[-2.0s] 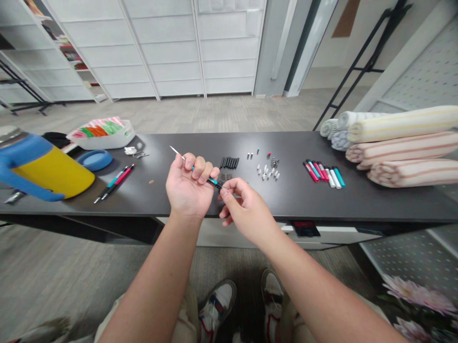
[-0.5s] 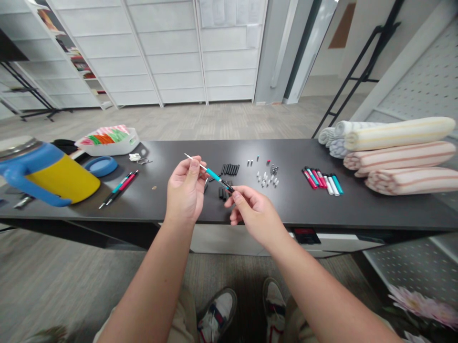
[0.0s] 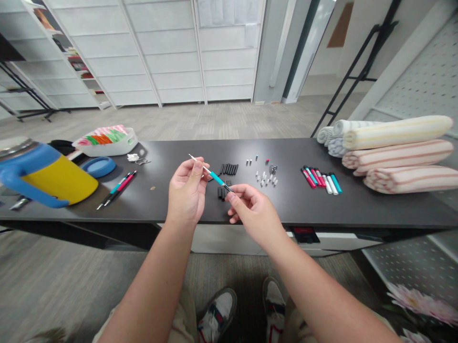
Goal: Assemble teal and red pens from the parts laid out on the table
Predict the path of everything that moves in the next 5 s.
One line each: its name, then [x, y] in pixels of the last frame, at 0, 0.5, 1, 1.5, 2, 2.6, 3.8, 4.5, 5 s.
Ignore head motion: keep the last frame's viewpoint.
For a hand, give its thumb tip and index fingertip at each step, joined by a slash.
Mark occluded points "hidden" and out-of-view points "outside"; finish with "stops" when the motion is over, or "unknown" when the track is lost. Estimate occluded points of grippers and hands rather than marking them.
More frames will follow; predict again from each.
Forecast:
teal pen barrel with refill: [216, 178] [220, 177] [218, 179] [218, 179] [218, 178] [221, 175] [173, 163] [184, 164] [188, 167]
left hand: [203, 163]/[201, 163] [206, 165]/[204, 165] [206, 166]/[202, 164] [207, 165]/[204, 165] [208, 166]/[205, 167] [224, 174]/[225, 172] [174, 162]/[183, 164] [185, 166]/[193, 169] [189, 168]/[196, 170]
right hand: [227, 194]/[227, 194] [232, 190]/[231, 195] [231, 191]/[230, 195] [231, 192]/[229, 196] [232, 191]/[230, 196] [234, 189]/[229, 192] [231, 184]/[230, 183] stops

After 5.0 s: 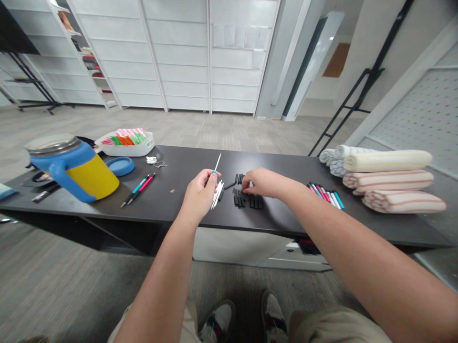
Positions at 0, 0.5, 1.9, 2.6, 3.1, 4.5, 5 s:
teal pen barrel with refill: [214, 173] [220, 183] [218, 181] [219, 175] [225, 180] [250, 198] [250, 200]
thin black pen tube: hidden hidden hidden [249, 179] [261, 171] [269, 192] [264, 199]
left hand: [215, 175]/[220, 177] [221, 186]/[223, 186] [220, 183]/[223, 184] [219, 179]/[222, 179] [228, 183]/[231, 184] [255, 201]/[257, 200] [253, 204]/[256, 202]
right hand: [248, 191]/[245, 192] [248, 176]/[248, 176] [245, 172]/[244, 168] [250, 184]/[249, 176] [265, 166]/[258, 170] [278, 189]/[273, 188] [266, 198]/[264, 201]

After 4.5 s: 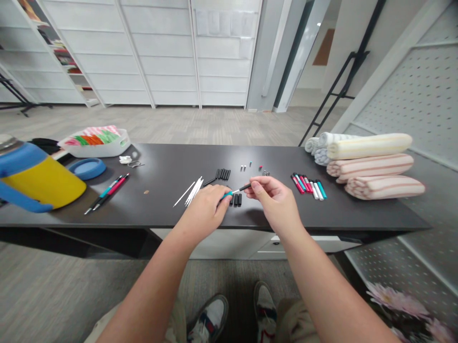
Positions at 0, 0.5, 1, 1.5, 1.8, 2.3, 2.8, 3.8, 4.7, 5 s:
thin black pen tube: [245, 188] [239, 196] [240, 198] [240, 200] [236, 201] [236, 201] [236, 197] [234, 201] [237, 202] [238, 203]
right hand: [253, 184]/[250, 183] [240, 195]/[241, 197] [238, 205]/[238, 199] [238, 207]/[238, 200] [239, 203]/[237, 205] [239, 202]/[238, 208] [238, 201]/[237, 200] [237, 205]/[237, 208] stops

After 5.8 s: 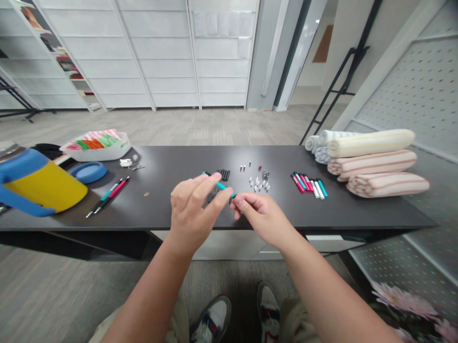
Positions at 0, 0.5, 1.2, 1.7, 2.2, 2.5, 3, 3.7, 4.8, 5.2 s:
teal pen barrel with refill: [221, 187] [217, 192] [204, 203] [171, 201] [171, 199] [172, 196] [173, 199] [176, 196] [171, 198] [170, 198]
thin black pen tube: [233, 203] [230, 203] [206, 209] [190, 214] [191, 211] stops
black pen grip sleeve: hidden hidden [239, 199] [239, 199] [241, 200] [242, 194] [238, 195] [232, 200] [220, 210] [215, 214]
left hand: [220, 199]/[225, 191] [214, 182]/[215, 183] [188, 175]/[191, 186] [156, 180]/[155, 181] [156, 180]/[156, 182] [153, 176]/[156, 180] [158, 180]/[157, 181] [154, 175]/[166, 177] [155, 182]/[154, 183] [141, 181]/[153, 188]
right hand: [236, 200]/[233, 213] [225, 205]/[220, 216] [213, 213]/[208, 230] [238, 204]/[240, 193] [240, 205]/[242, 198] [242, 202]/[241, 192] [240, 203]/[237, 191] [237, 208]/[233, 196] [226, 218]/[221, 211] [221, 222]/[215, 216]

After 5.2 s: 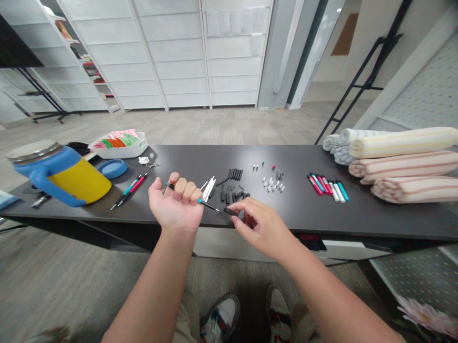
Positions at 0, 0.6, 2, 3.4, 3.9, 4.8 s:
teal pen barrel with refill: [187, 194] [189, 195] [193, 196] [231, 213] [228, 211] [198, 199]
black pen grip sleeve: [230, 212] [228, 211] [234, 218] [265, 229] [261, 225] [230, 209]
left hand: [161, 177]/[172, 184] [160, 177]/[172, 190] [169, 179]/[177, 191] [206, 187]/[215, 213] [201, 186]/[211, 212] [164, 181]/[179, 202]
right hand: [235, 220]/[229, 214] [232, 219]/[226, 212] [229, 223]/[241, 221] [312, 191]/[275, 194] [299, 186]/[273, 191] [242, 214]/[252, 206]

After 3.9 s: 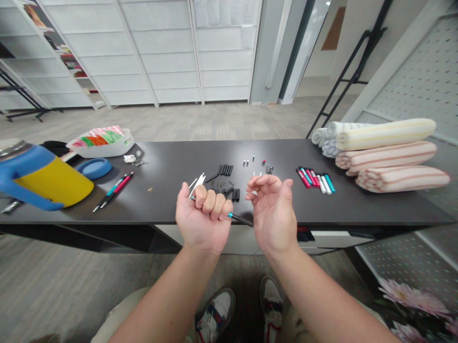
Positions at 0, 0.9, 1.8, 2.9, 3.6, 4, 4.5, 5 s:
teal pen barrel with refill: [215, 208] [183, 197] [190, 200] [183, 194] [200, 182] stops
black pen grip sleeve: [245, 221] [215, 206] [218, 204] [212, 198] [216, 194] [213, 199] [209, 204] [213, 200]
left hand: [187, 184]/[197, 210] [146, 180]/[162, 201] [155, 182]/[171, 207] [154, 178]/[169, 198] [191, 174]/[192, 167] [192, 172]/[196, 171] stops
right hand: [285, 180]/[259, 186] [230, 211]/[238, 202] [231, 211]/[235, 202] [241, 200]/[239, 196] [281, 178]/[272, 171] [280, 177]/[272, 172] [277, 177]/[272, 173] [281, 176]/[280, 178]

